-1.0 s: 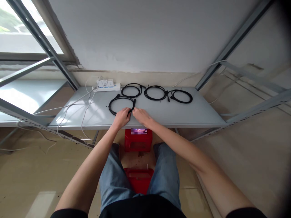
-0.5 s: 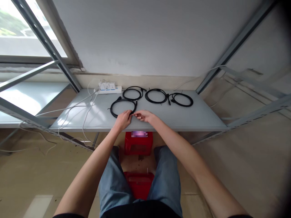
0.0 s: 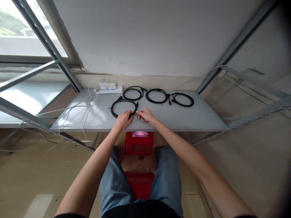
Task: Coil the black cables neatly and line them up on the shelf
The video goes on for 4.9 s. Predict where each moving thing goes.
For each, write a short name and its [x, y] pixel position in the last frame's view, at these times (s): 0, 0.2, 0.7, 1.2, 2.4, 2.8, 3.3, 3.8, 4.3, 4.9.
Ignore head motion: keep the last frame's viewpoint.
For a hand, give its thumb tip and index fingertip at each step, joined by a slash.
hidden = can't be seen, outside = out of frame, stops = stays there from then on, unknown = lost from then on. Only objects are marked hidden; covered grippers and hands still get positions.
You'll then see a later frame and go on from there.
coiled black cable: [124, 108] [123, 109] [124, 109] [125, 110] [113, 101] stops
left hand: [133, 116]/[132, 115] [133, 115]/[132, 115] [133, 116]/[132, 115] [133, 117]/[132, 116] [110, 114]/[112, 100] [134, 113]/[138, 102] [133, 111]/[135, 102] [133, 111]/[135, 103] [131, 111]/[135, 111] [128, 114]/[131, 115]
right hand: [136, 112]/[137, 116] [144, 112]/[146, 117] [147, 112]/[148, 114] [147, 111]/[149, 113] [146, 110]/[148, 114] [148, 108]/[149, 112] [148, 108]/[146, 110] [148, 108]/[147, 111] [147, 108]/[147, 110] [147, 110]/[145, 110]

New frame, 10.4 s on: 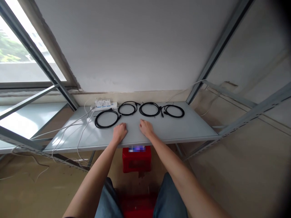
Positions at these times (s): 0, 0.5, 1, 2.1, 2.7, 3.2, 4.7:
coiled black cable: [150, 109] [150, 109] [149, 110] [130, 117] [129, 118] stops
left hand: [124, 128]/[126, 129] [124, 127]/[126, 128] [124, 128]/[126, 129] [125, 127]/[128, 126] [131, 126]/[131, 126] stops
right hand: [142, 124]/[141, 123] [149, 119]/[149, 112] [148, 117]/[145, 115] [143, 121]/[139, 119] [135, 124]/[135, 126] [135, 125]/[135, 127] [133, 127]/[134, 128]

